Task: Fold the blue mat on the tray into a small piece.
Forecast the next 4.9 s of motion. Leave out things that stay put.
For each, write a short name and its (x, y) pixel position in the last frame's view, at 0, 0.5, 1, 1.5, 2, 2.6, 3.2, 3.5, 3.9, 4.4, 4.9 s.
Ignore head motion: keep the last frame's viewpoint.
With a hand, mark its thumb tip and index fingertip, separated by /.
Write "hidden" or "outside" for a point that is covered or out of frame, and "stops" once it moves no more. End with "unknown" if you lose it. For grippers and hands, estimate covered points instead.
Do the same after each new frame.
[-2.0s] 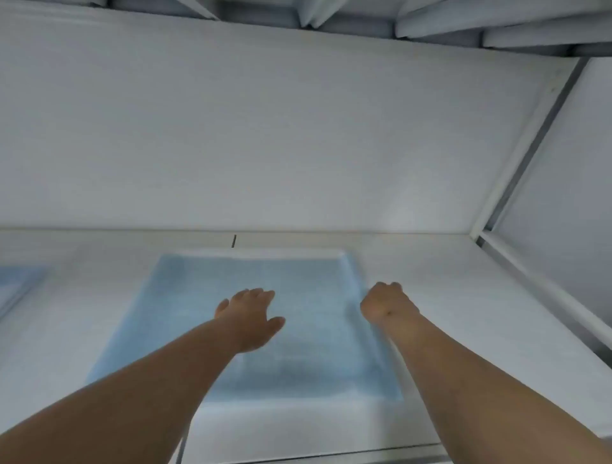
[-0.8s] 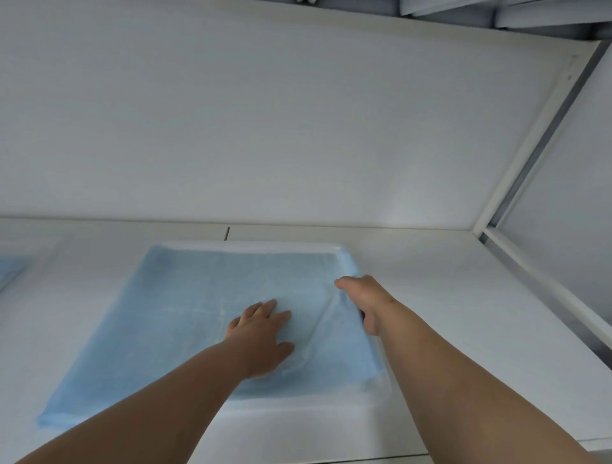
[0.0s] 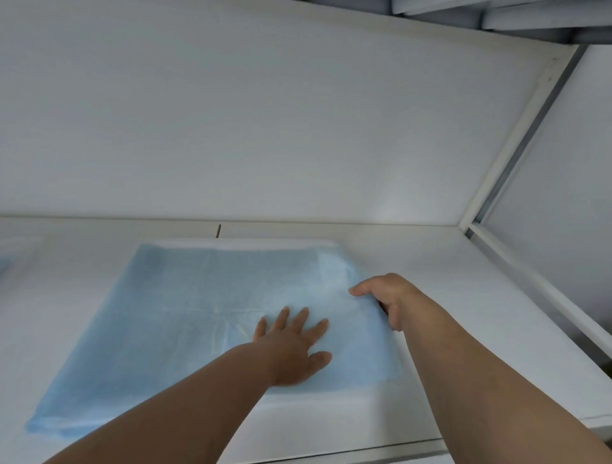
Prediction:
blue mat: (234, 314) (231, 317) (225, 316) (219, 320) (221, 318) (216, 323) (220, 315) stops
left hand: (327, 353)/(325, 317) (333, 369)/(334, 333) (303, 315)/(304, 299) (290, 323)/(285, 299) (288, 323)/(285, 296) (190, 303)/(179, 277) (73, 342)/(75, 354) (69, 328)/(74, 343) (75, 350)/(75, 346) (85, 342)/(65, 345) (89, 295)/(83, 302)
right hand: (346, 300)/(353, 299) (354, 296)/(356, 299) (309, 288)/(316, 274) (298, 287)/(300, 282) (314, 298)/(312, 302) (225, 306)/(226, 298) (135, 337)/(145, 324) (142, 326)/(149, 318) (147, 328)/(152, 319) (147, 315)/(151, 309) (150, 326)/(151, 307)

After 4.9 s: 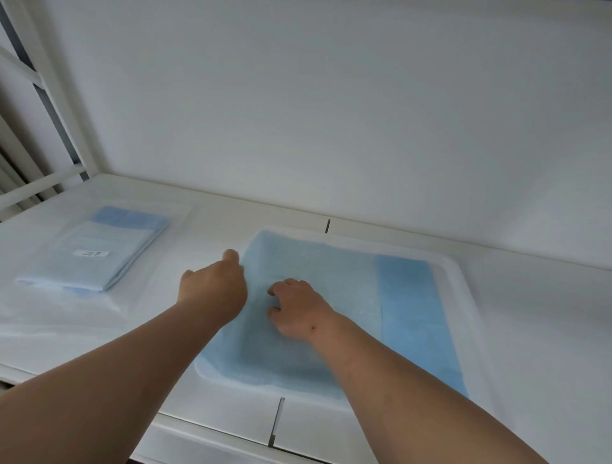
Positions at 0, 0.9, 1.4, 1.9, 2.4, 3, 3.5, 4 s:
blue mat: (337, 311) (348, 312) (349, 316) (349, 318) (347, 319) (342, 314) stops
left hand: (234, 265)/(230, 270) (275, 263)/(272, 258) (316, 246)/(311, 225) (289, 287)/(282, 265) (290, 316)/(263, 303) (241, 274)/(243, 286) (256, 289)/(245, 296) (256, 282)/(248, 285)
right hand: (273, 304)/(271, 286) (294, 293)/(291, 272) (293, 279)/(288, 296) (292, 283)/(305, 299) (328, 286)/(319, 284) (302, 263)/(291, 259) (298, 284)/(299, 276) (284, 242)/(290, 259)

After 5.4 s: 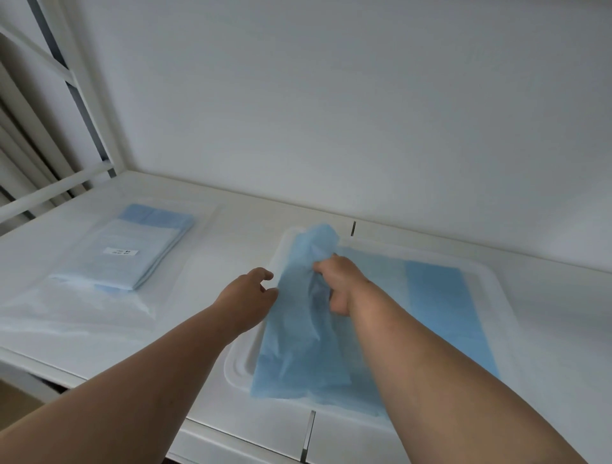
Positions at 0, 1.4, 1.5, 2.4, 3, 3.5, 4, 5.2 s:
blue mat: (373, 318) (376, 334) (375, 334) (374, 328) (371, 323) (373, 320) (370, 320) (366, 322)
left hand: (273, 286)/(271, 273) (261, 308)/(257, 311) (262, 313)/(250, 315) (267, 319)/(273, 290) (272, 301)/(267, 295) (266, 308)/(263, 305) (260, 303)/(262, 304) (256, 312)/(261, 307)
right hand: (312, 274)/(304, 267) (285, 325)/(267, 333) (289, 326)/(273, 331) (318, 286)/(321, 285) (327, 281)/(318, 258) (317, 274)/(315, 260) (289, 268)/(292, 270) (313, 283)/(315, 267)

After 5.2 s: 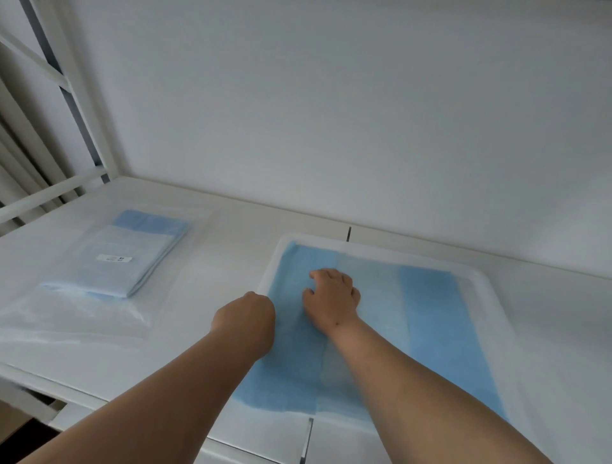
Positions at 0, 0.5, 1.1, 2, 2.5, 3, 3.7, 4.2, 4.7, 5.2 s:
blue mat: (363, 327) (368, 330) (364, 331) (362, 333) (364, 365) (371, 374) (369, 364) (364, 362) (379, 379) (409, 390)
left hand: (254, 318)/(259, 313) (253, 317)/(259, 307) (262, 308)/(258, 295) (271, 285)/(277, 249) (270, 301)/(279, 270) (292, 277)/(287, 270) (285, 259)/(280, 266) (286, 254)/(283, 254) (329, 263)/(351, 265) (388, 307)/(392, 288)
right hand: (311, 288)/(312, 272) (308, 303)/(310, 285) (307, 306)/(313, 286) (297, 307)/(304, 285) (299, 313)/(313, 300) (311, 309)/(317, 301) (307, 301)/(312, 279) (318, 289)/(321, 273) (371, 277)/(364, 289) (383, 329)/(382, 330)

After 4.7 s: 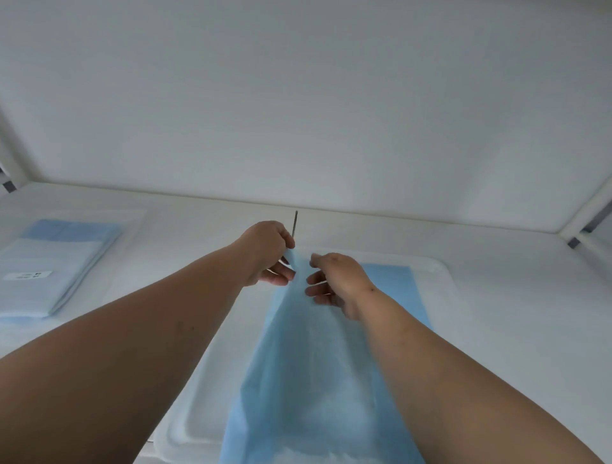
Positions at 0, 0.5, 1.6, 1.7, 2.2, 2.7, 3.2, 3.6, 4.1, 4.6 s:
blue mat: (330, 349) (359, 354) stops
left hand: (271, 247)/(293, 246) (332, 281)/(336, 262) (348, 346)/(339, 301) (350, 345)/(341, 301) (359, 355)/(347, 308) (357, 356)/(345, 306) (359, 354)/(347, 305) (355, 351)/(342, 300) (304, 324)/(288, 287) (288, 332)/(283, 336)
right hand: (314, 255)/(309, 267) (330, 302)/(330, 304) (349, 364)/(359, 302) (353, 372)/(362, 302) (364, 364)/(363, 309) (363, 376)/(365, 314) (368, 397)/(365, 330) (362, 379)/(360, 337) (353, 366)/(353, 346) (350, 350)/(357, 354)

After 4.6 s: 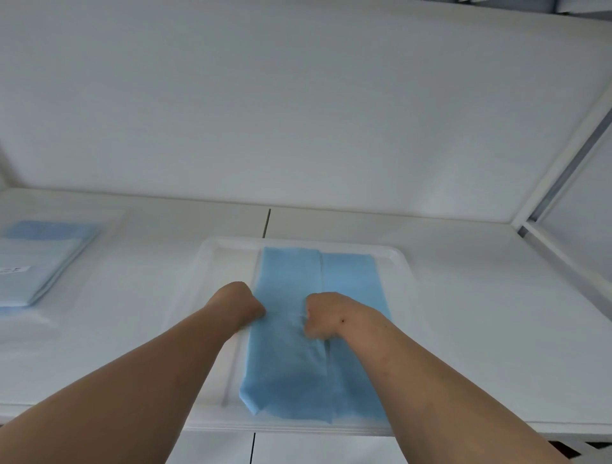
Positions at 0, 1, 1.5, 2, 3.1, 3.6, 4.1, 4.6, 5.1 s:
blue mat: (318, 327) (364, 333) (361, 333) (361, 333) (359, 331) (360, 332) (364, 290) (345, 269) (344, 275)
left hand: (254, 313)/(249, 316) (372, 284)/(373, 290) (355, 333)/(351, 299) (368, 358)/(351, 298) (317, 324)/(345, 316) (327, 323)/(341, 325) (327, 300)/(331, 308) (310, 300)/(320, 303) (315, 292)/(315, 296)
right hand: (311, 327)/(316, 330) (366, 266)/(362, 290) (382, 297)/(382, 285) (381, 344)/(381, 322) (388, 320)/(376, 312) (389, 315)/(376, 313) (386, 313)/(381, 313) (370, 298)/(370, 305) (373, 290)/(379, 295)

